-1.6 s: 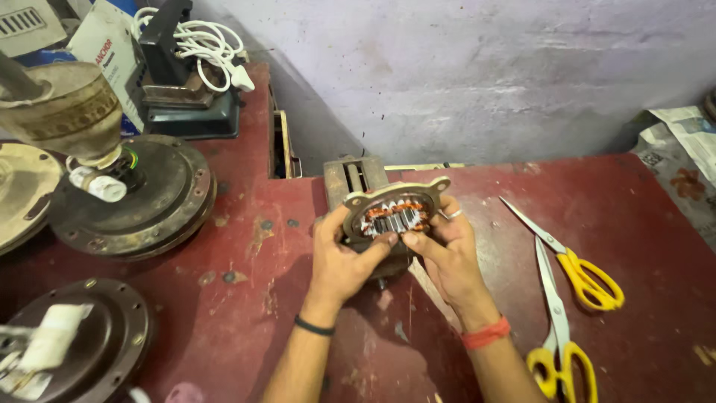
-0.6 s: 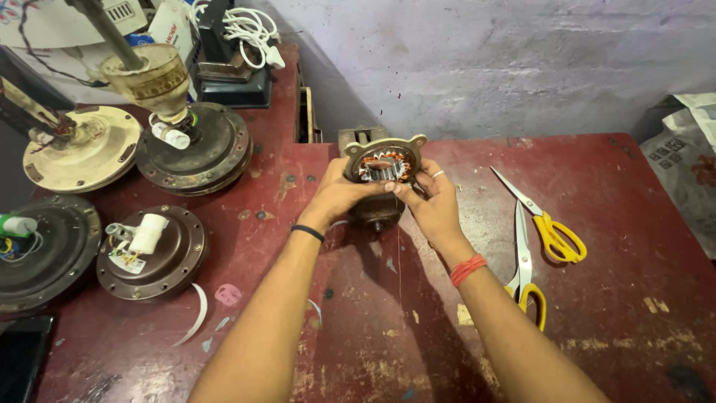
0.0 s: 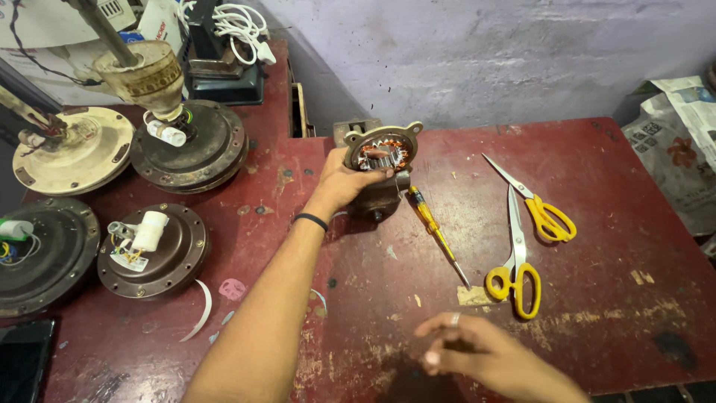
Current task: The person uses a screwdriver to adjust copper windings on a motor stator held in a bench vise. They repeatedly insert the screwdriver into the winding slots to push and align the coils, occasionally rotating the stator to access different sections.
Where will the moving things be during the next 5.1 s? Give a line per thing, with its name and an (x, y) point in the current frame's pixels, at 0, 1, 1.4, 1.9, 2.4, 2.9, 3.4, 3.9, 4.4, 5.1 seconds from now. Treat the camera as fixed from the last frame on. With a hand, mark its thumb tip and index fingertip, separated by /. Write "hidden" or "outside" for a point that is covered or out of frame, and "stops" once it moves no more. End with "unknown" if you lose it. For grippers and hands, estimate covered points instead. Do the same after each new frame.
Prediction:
thin copper wire: (401, 218) hidden hidden hidden (390, 179) (399, 187) (394, 195) (391, 196) (397, 189) (395, 182)
left hand: (390, 175)/(386, 159) (388, 174)/(386, 157) (388, 171)/(386, 155) (387, 173)/(385, 156) (387, 173)/(385, 154) (388, 173)/(385, 156) (389, 171)/(385, 154) (392, 176)/(373, 132) (395, 169)/(377, 141) (388, 171)/(379, 151)

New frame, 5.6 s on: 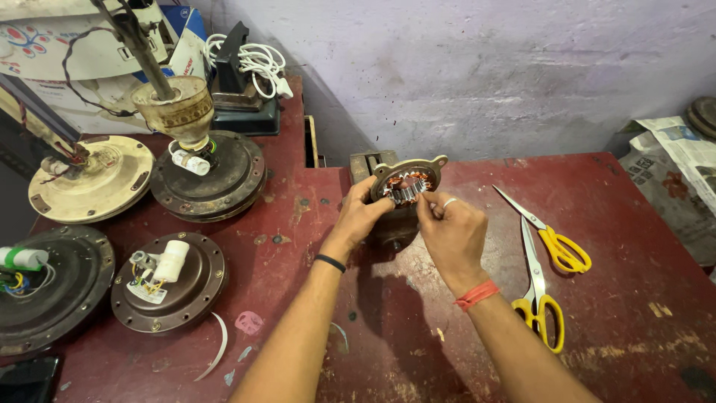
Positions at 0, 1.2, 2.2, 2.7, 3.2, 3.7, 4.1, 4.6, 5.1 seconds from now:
thin copper wire: (418, 195) (408, 201) (406, 208) (416, 213) (413, 208) (413, 206) (417, 212) (422, 217) (420, 206)
left hand: (388, 203)/(398, 189) (374, 183)/(396, 183) (400, 212)/(395, 197) (403, 205)/(396, 183) stops
right hand: (419, 197)/(426, 196) (411, 210)/(414, 201) (409, 214)/(411, 204) (418, 217)/(421, 213) (417, 212)/(421, 214) (419, 209)/(421, 211) (423, 215)/(426, 219) (427, 225)/(429, 230) (425, 204)/(440, 185)

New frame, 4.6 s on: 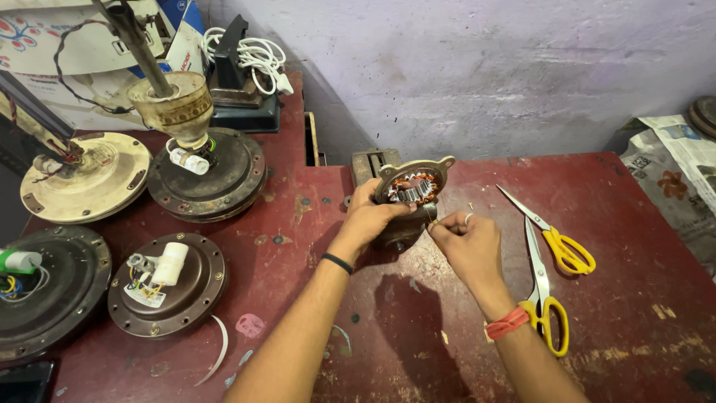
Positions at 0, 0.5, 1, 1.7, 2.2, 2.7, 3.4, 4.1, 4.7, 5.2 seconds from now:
thin copper wire: (428, 218) (427, 206) hidden hidden hidden hidden hidden (431, 225) (426, 243) (414, 268)
left hand: (411, 209)/(404, 189) (414, 208)/(405, 189) (415, 207)/(403, 181) (420, 206)/(411, 180) (416, 208)/(408, 185) (424, 205)/(414, 185) (415, 207)/(407, 187) (423, 205)/(408, 186) stops
right hand: (434, 226)/(436, 231) (432, 205)/(447, 185) (423, 201)/(428, 173) (423, 203)/(427, 172) (426, 207)/(431, 177) (431, 203)/(437, 178) (424, 204)/(428, 178) (431, 229)/(438, 225) outside/(446, 401) (424, 231)/(438, 224)

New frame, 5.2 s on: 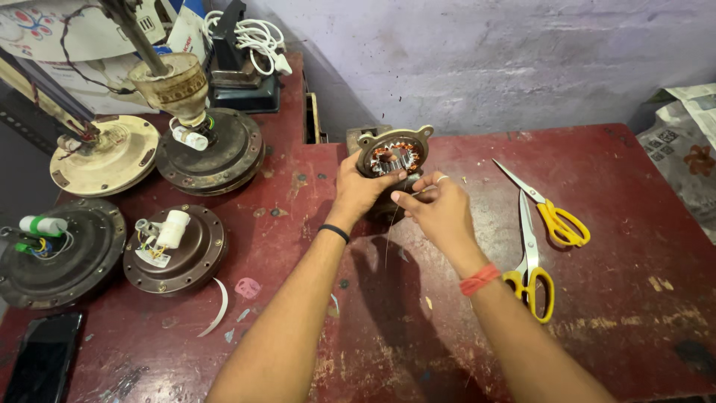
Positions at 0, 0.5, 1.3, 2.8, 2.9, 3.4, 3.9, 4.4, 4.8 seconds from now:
thin copper wire: (389, 233) (399, 222) (409, 161) (396, 160) (394, 166) (391, 172) (395, 174) (402, 175) (403, 173)
left hand: (403, 176)/(391, 157) (405, 178)/(390, 156) (389, 173)/(389, 155) (357, 149)/(378, 150) (357, 146)/(383, 149) (357, 163)/(378, 154) (393, 175)/(386, 162) (393, 174)/(387, 154) (391, 174)/(384, 152)
right hand: (399, 198)/(415, 192) (402, 224)/(405, 221) (411, 161)/(416, 159) (396, 165)/(404, 155) (393, 172)/(400, 160) (392, 176)/(395, 168) (397, 179)/(403, 168) (405, 179)/(407, 180) (405, 175)/(408, 176)

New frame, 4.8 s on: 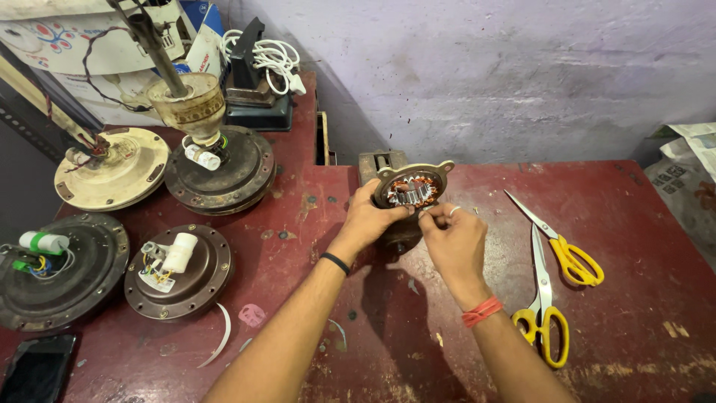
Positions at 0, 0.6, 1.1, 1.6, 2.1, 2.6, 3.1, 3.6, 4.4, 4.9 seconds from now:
thin copper wire: (422, 210) (428, 221) (418, 214) (415, 215) (420, 211) (425, 212) (429, 224) (427, 228) hidden hidden
right hand: (424, 213)/(427, 214) (433, 222)/(433, 228) (422, 214)/(424, 224) (419, 217)/(421, 223) (423, 213)/(425, 208) (429, 216)/(431, 211) (434, 232)/(434, 228) (431, 242)/(431, 237) (420, 207)/(447, 161) (418, 208)/(424, 172)

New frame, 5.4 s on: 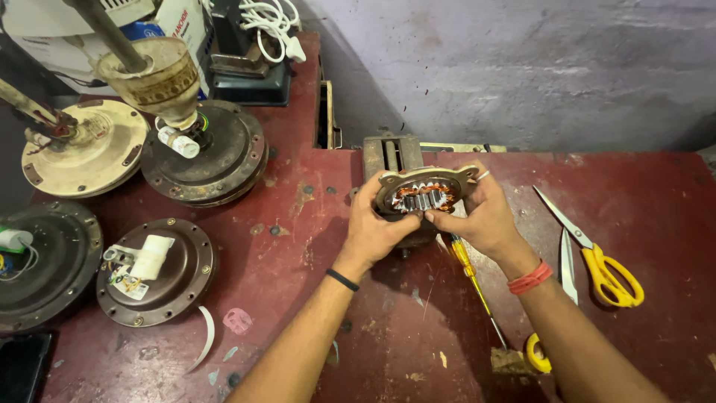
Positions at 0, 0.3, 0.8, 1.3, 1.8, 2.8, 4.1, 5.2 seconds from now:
thin copper wire: hidden hidden hidden (427, 272) (432, 251) (414, 250) (429, 259) (439, 214)
left hand: (415, 216)/(409, 183) (417, 215)/(409, 184) (420, 216)/(411, 184) (429, 221)/(416, 185) (432, 217)/(421, 186) (433, 216)/(420, 185) (431, 217)/(415, 185) (390, 206)/(408, 183)
right hand: (430, 216)/(448, 179) (431, 218)/(446, 183) (429, 214)/(449, 183) (432, 242)/(454, 239) (437, 288)/(437, 290) (421, 240)/(432, 234) (435, 290)/(430, 285) (438, 213)/(443, 220)

